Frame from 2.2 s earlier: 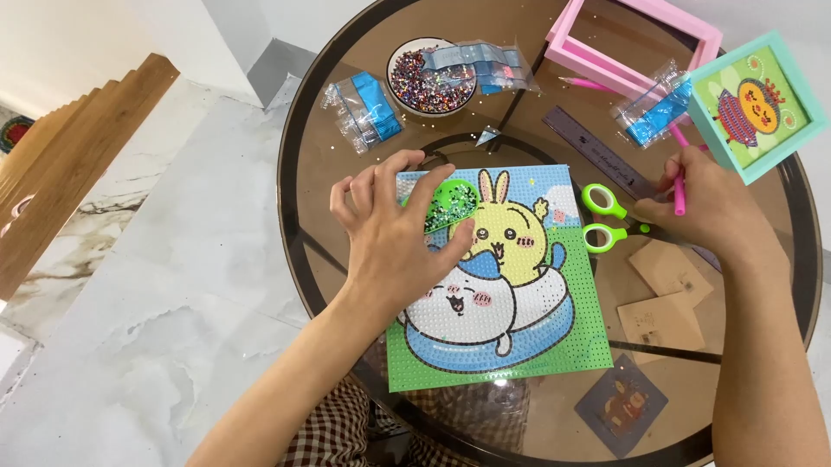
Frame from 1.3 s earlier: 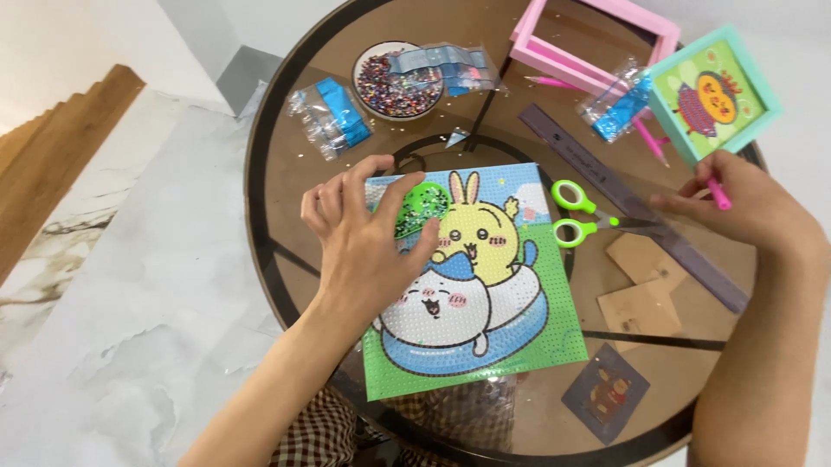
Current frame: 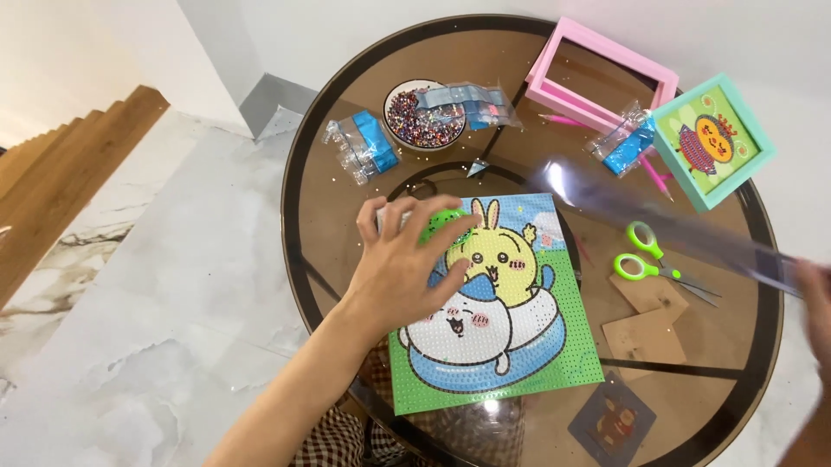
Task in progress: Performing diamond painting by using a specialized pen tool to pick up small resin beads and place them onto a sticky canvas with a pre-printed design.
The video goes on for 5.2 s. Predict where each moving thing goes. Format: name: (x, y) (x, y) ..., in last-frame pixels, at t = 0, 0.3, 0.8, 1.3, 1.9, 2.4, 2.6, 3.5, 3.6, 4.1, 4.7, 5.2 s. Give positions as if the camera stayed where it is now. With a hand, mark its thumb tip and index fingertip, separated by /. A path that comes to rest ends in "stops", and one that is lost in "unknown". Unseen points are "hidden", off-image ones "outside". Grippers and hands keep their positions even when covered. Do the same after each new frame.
pink diamond painting pen: (797, 302) (749, 256) (825, 271) (661, 312) (534, 267) (523, 287) (529, 287) (517, 293) stops
green bead tray: (445, 228) (445, 228) (445, 228) (450, 236) (461, 261) stops
translucent blue ruler: (646, 251) (603, 244) (679, 224) (511, 331) (508, 340) stops
left hand: (463, 257)/(472, 220) (476, 285)/(488, 234) (468, 253)/(453, 185) (461, 256)/(450, 212) (469, 282)/(468, 237) (469, 285)/(475, 236) stops

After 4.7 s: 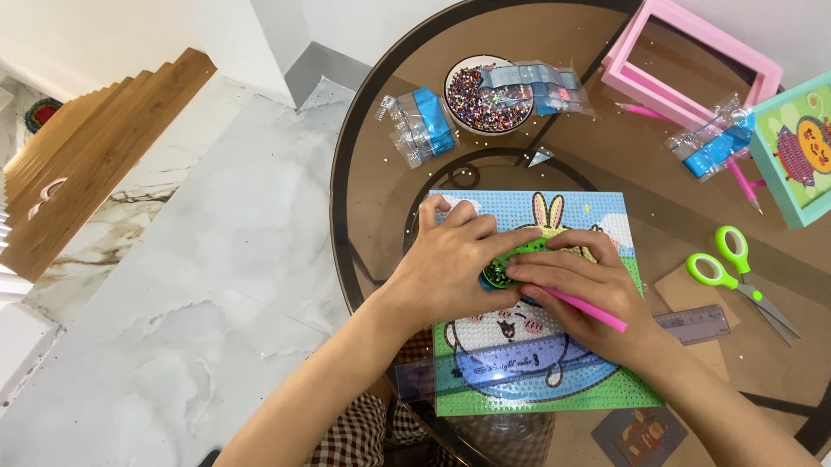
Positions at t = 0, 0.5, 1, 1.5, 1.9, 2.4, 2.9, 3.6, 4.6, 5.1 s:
pink diamond painting pen: (575, 304) (574, 302) (573, 300) (573, 301) (590, 293) (640, 242) (581, 294) (565, 301) (637, 226) (630, 230)
right hand: (522, 289)/(507, 277) (522, 289)/(508, 278) (523, 289)/(507, 279) (521, 289)/(507, 279) (536, 282)/(519, 272) (609, 243)/(580, 228) (535, 292)/(534, 276) (523, 296)/(519, 281) (602, 224)/(588, 229) (594, 227)/(579, 234)

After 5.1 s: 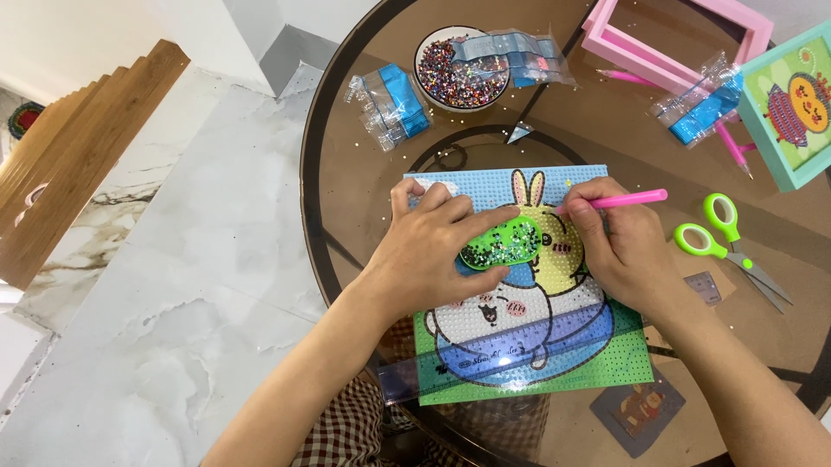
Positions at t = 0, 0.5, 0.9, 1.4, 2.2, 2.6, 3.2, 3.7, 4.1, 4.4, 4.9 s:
pink diamond painting pen: (613, 202) (611, 203) (636, 192) (575, 260) (550, 276) (546, 278) stops
right hand: (576, 201)/(562, 209) (574, 201)/(561, 210) (586, 193)/(575, 198) (522, 257)/(515, 245) (514, 272)/(492, 258) stops

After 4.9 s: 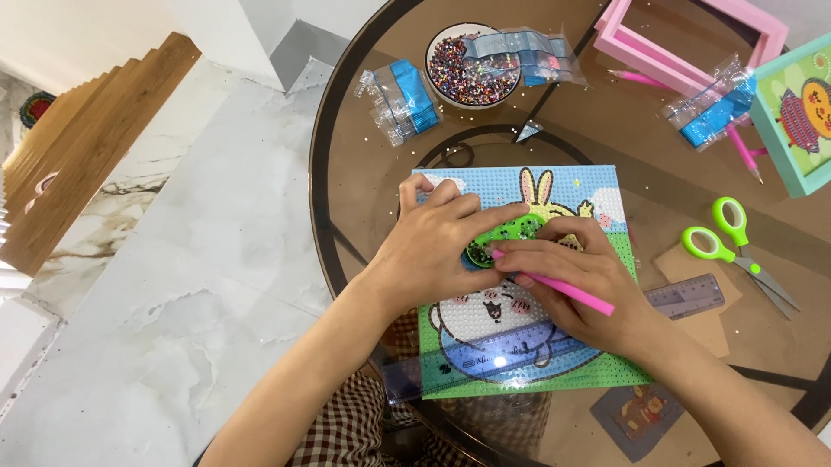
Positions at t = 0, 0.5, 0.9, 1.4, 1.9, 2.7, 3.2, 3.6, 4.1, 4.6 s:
pink diamond painting pen: (553, 283) (701, 213) (639, 216) (622, 231) (597, 222) (591, 216) (620, 311) (628, 319) (680, 234) (668, 191)
green bead tray: (504, 239) (506, 239) (488, 211) (485, 205) (483, 203) (483, 204) (461, 194) (462, 195) (469, 191) (469, 191)
translucent blue ruler: (554, 340) (554, 340) (554, 340) (554, 340) (554, 340) (554, 340) (564, 344) (568, 328) (583, 260) (579, 220)
left hand: (508, 272)/(524, 210) (511, 265)/(523, 207) (498, 236)/(493, 181) (493, 225)/(485, 173) (492, 223)/(482, 171) (485, 224)/(484, 175) (469, 212)/(460, 165) (476, 212)/(461, 155) (515, 295)/(510, 272) (510, 267)/(516, 248)
right hand: (520, 275)/(498, 260) (641, 216)/(624, 205) (603, 216)/(581, 218) (579, 229)/(561, 227) (562, 218)/(547, 217) (561, 216)/(543, 214) (587, 350)/(603, 327) (613, 338)/(613, 333) (639, 260)/(665, 250) (631, 206)/(648, 198)

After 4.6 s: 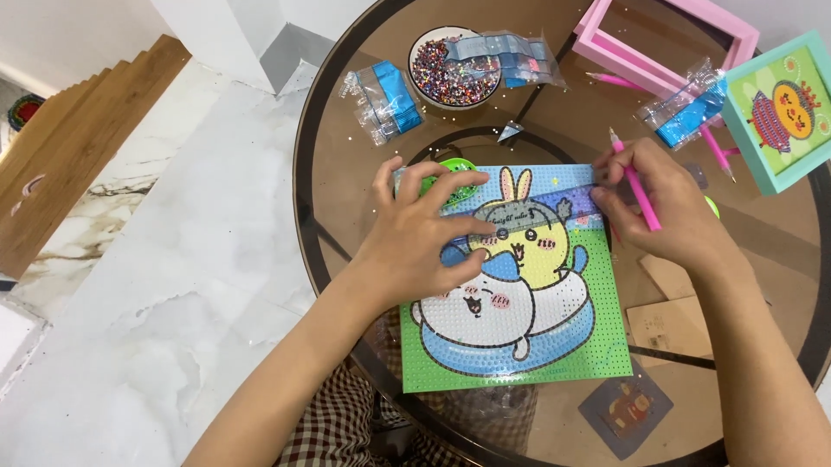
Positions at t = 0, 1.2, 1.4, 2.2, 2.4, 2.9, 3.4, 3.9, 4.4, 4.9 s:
pink diamond painting pen: (634, 180) (641, 225) (624, 220) (540, 180) (531, 186) (513, 196) (540, 180) (548, 174) (555, 164) (528, 192)
green bead tray: (445, 182) (481, 210) (471, 203) (453, 186) (454, 187) (455, 190) (458, 196) (460, 197) (452, 184) (452, 185)
translucent blue ruler: (552, 209) (564, 284) stops
left hand: (485, 253)/(492, 235) (484, 241)/(471, 186) (481, 232)/(462, 186) (462, 207)/(439, 168) (463, 208)/(440, 169) (459, 211)/(441, 171) (463, 219)/(451, 174) (462, 221)/(454, 174) (454, 208)/(440, 161) (455, 208)/(441, 162)
right hand: (601, 196)/(616, 187) (590, 216)/(570, 207) (583, 212)/(568, 207) (504, 183)/(521, 185) (507, 182)/(517, 193) (519, 193)/(506, 189) (490, 193)/(516, 181) (492, 194)/(523, 180) (510, 180)/(532, 172) (519, 192)/(517, 182)

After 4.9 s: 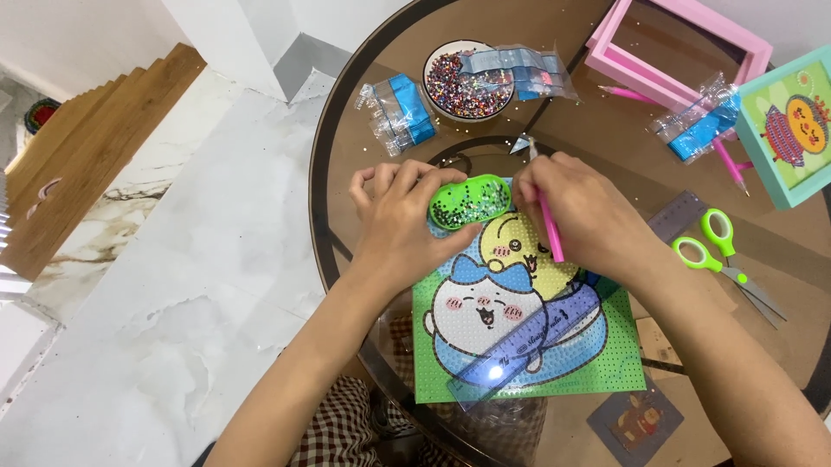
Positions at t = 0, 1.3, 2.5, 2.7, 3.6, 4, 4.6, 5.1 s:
pink diamond painting pen: (547, 210) (534, 203) (549, 202) (552, 201) (605, 259) (597, 258) (589, 260) (638, 232)
green bead tray: (470, 202) (482, 222) (481, 221) (481, 221) (474, 209) stops
left hand: (473, 225)/(459, 180) (483, 249)/(484, 177) (480, 248)/(483, 176) (481, 248)/(483, 175) (478, 235)/(470, 164) stops
right hand: (537, 210)/(536, 201) (496, 214)/(498, 191) (506, 199)/(498, 211) (508, 197)/(500, 210) (556, 252)/(539, 266) (554, 251)/(539, 265) (547, 254)/(534, 266) (590, 234)/(568, 250)

